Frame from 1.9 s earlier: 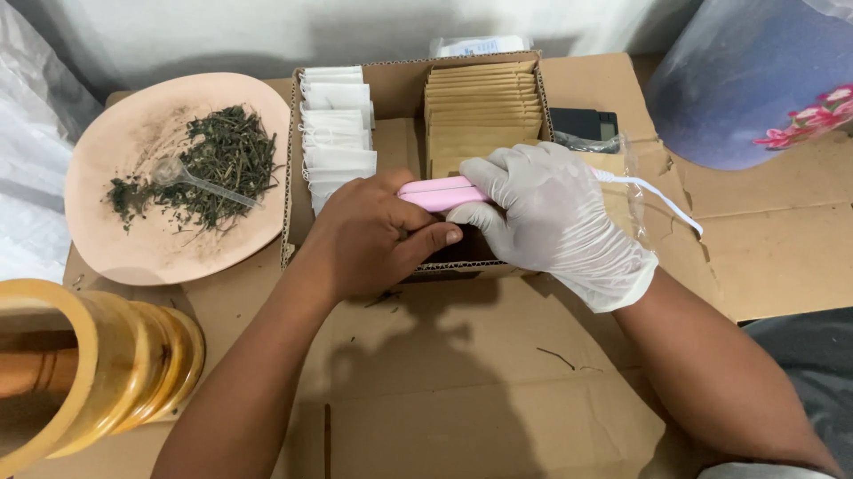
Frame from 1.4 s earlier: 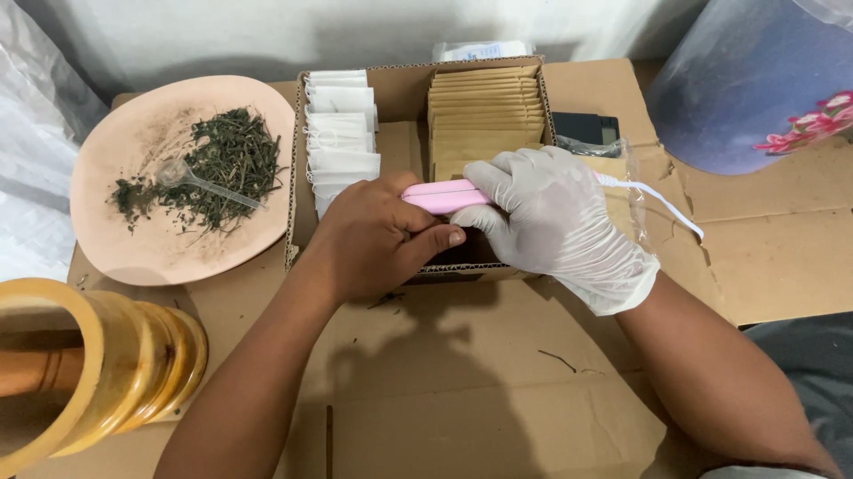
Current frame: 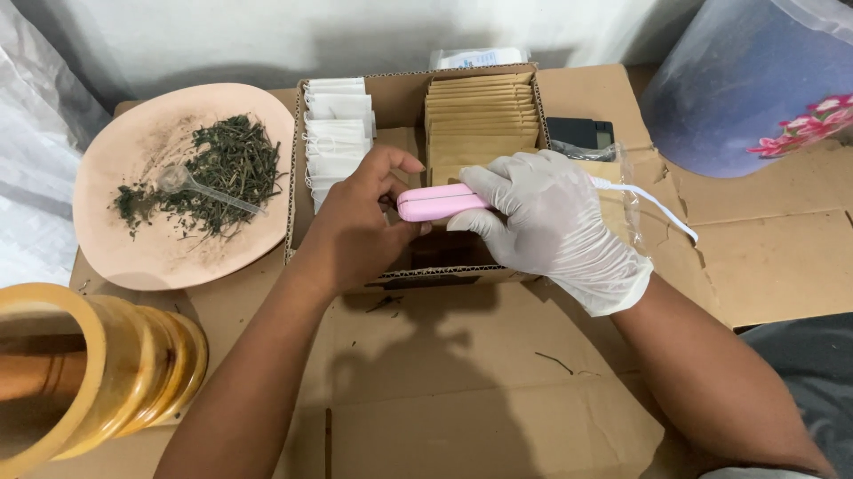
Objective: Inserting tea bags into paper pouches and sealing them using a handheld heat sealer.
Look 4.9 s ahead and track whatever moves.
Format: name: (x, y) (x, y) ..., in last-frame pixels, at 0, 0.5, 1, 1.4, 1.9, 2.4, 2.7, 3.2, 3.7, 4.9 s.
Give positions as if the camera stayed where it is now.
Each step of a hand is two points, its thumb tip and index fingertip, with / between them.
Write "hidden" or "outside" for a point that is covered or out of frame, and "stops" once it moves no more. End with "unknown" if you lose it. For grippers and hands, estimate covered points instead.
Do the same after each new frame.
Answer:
pink handheld heat sealer: (488, 197) (485, 192) (491, 186) (492, 192) (491, 194) (489, 195) (516, 164) (511, 336) (511, 344) (517, 340)
brown paper pouch: (433, 228) (432, 224) (434, 217) (434, 221) (433, 223) (431, 223) (433, 211) (434, 208) (435, 205) (481, 201)
left hand: (425, 229)/(416, 172) (424, 221)/(414, 176) (403, 208)/(401, 167) (418, 215)/(413, 186) (419, 213)/(415, 192) (421, 215)/(415, 184) (412, 213)/(411, 173) (415, 213)/(415, 183) (415, 212)/(416, 181) (436, 211)/(419, 169)
right hand: (451, 222)/(467, 193) (451, 218)/(458, 175) (453, 211)/(467, 165) (453, 216)/(471, 188) (451, 219)/(471, 190) (450, 220)/(471, 191) (478, 207)/(495, 143) (490, 352)/(516, 326) (501, 387)/(495, 342) (524, 168)/(515, 174)

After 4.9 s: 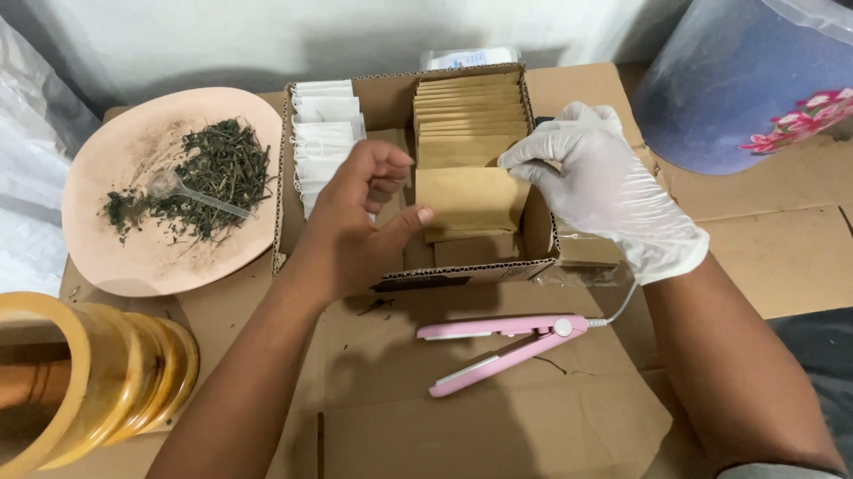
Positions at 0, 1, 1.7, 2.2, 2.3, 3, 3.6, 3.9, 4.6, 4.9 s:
brown paper pouch: (469, 202) (474, 202) (473, 205) (458, 219) stops
white tea bag: hidden hidden hidden hidden (356, 222) (351, 233) (351, 237) (353, 237) (379, 217) (385, 209)
left hand: (422, 213)/(405, 171) (432, 227)/(428, 180) (429, 221)/(427, 178) (408, 219)/(409, 193) (392, 216)/(389, 215) (357, 223)/(362, 202) (341, 230)/(348, 210) (346, 230)/(351, 214) (362, 207)/(354, 205) (393, 210)/(395, 195)
right hand: (512, 168)/(502, 174) (492, 194)/(502, 171) (501, 183)/(501, 166) (481, 206)/(464, 196) (477, 207)/(460, 197) (467, 213)/(441, 211) (438, 232)/(423, 219) (439, 233)/(422, 221) (438, 233)/(419, 223) (432, 244)/(436, 222)

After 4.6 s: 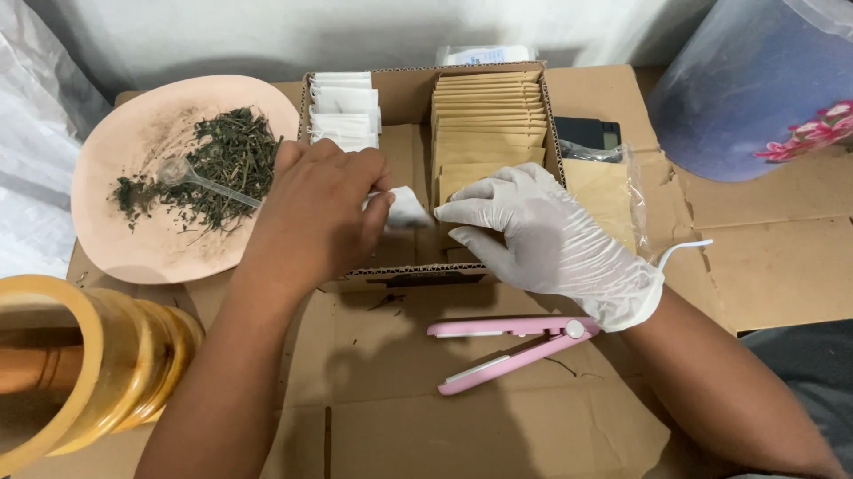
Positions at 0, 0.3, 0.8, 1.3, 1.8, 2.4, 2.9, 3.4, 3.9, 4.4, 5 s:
pink handheld heat sealer: (520, 342) (520, 342) (520, 342) (520, 342) (520, 342) (520, 342) (521, 345) (579, 191) (516, 182) stops
white tea bag: (399, 210) (406, 202) (443, 208) (457, 193) (453, 216) stops
left hand: (381, 199)/(373, 197) (413, 203)/(415, 188) (443, 219)/(441, 176) (442, 221)/(434, 216) (441, 226)/(430, 224) (443, 230)/(421, 245) (442, 230)/(415, 245) (438, 227)/(423, 244) (436, 226)/(436, 239) (436, 232)/(454, 230) (436, 232)/(445, 239)
right hand: (458, 228)/(439, 217) (451, 239)/(456, 217) (459, 220)/(442, 212) (447, 208)/(444, 184) (465, 215)/(463, 199) (533, 244)/(524, 189) (509, 393)/(475, 329) (536, 233)/(537, 135) (447, 220)/(471, 135) (445, 216)/(470, 161) (446, 217)/(473, 159)

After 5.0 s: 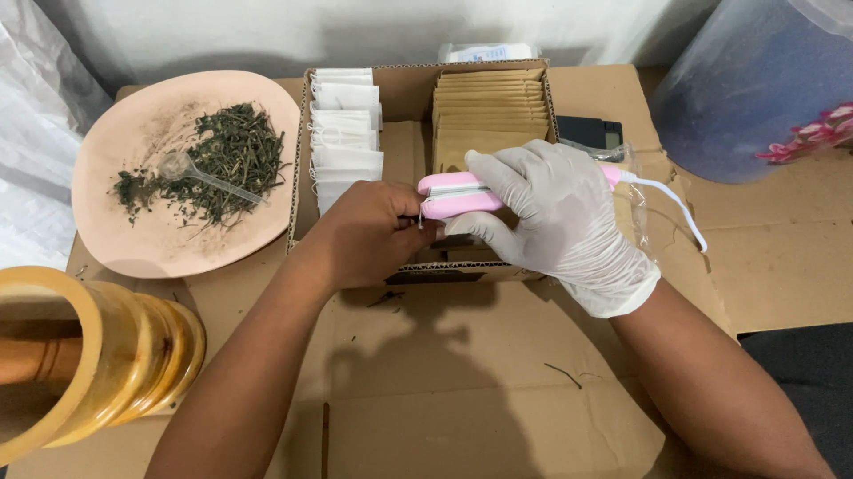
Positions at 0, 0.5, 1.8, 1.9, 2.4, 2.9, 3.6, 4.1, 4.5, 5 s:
left hand: (436, 231)/(445, 237) (436, 231)/(445, 239) (444, 244)/(448, 213) (444, 245)/(449, 183) (447, 279)/(461, 258) (461, 258)/(466, 254) (463, 293)/(451, 262) (485, 305)/(426, 257) (472, 280)/(432, 244) (465, 268)/(440, 257)
right hand: (445, 216)/(473, 158) (447, 214)/(472, 157) (448, 213)/(473, 173) (449, 212)/(477, 179) (456, 206)/(482, 184) (455, 205)/(495, 198) (465, 201)/(482, 180) (452, 211)/(493, 192) (445, 212)/(495, 199) (452, 210)/(476, 185)

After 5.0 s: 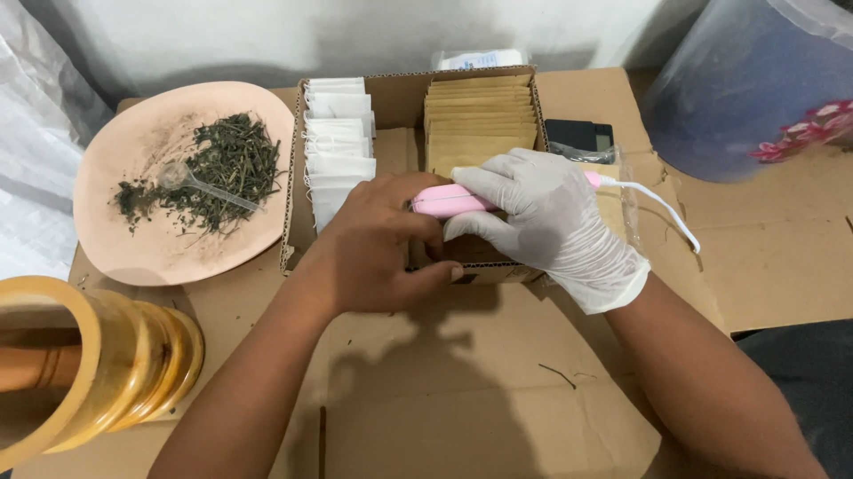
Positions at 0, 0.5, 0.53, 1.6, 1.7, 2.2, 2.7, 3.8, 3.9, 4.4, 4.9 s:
left hand: (456, 270)/(431, 259) (432, 232)/(417, 221) (434, 241)/(424, 230) (403, 225)/(413, 218) (407, 222)/(415, 216) (428, 216)/(422, 190) (441, 216)/(436, 177) (438, 217)/(435, 188) stops
right hand: (443, 214)/(466, 189) (442, 220)/(474, 191) (443, 219)/(472, 189) (446, 211)/(469, 130) (445, 212)/(470, 130) (446, 211)/(471, 131) (449, 207)/(471, 132) (446, 209)/(469, 136) stops

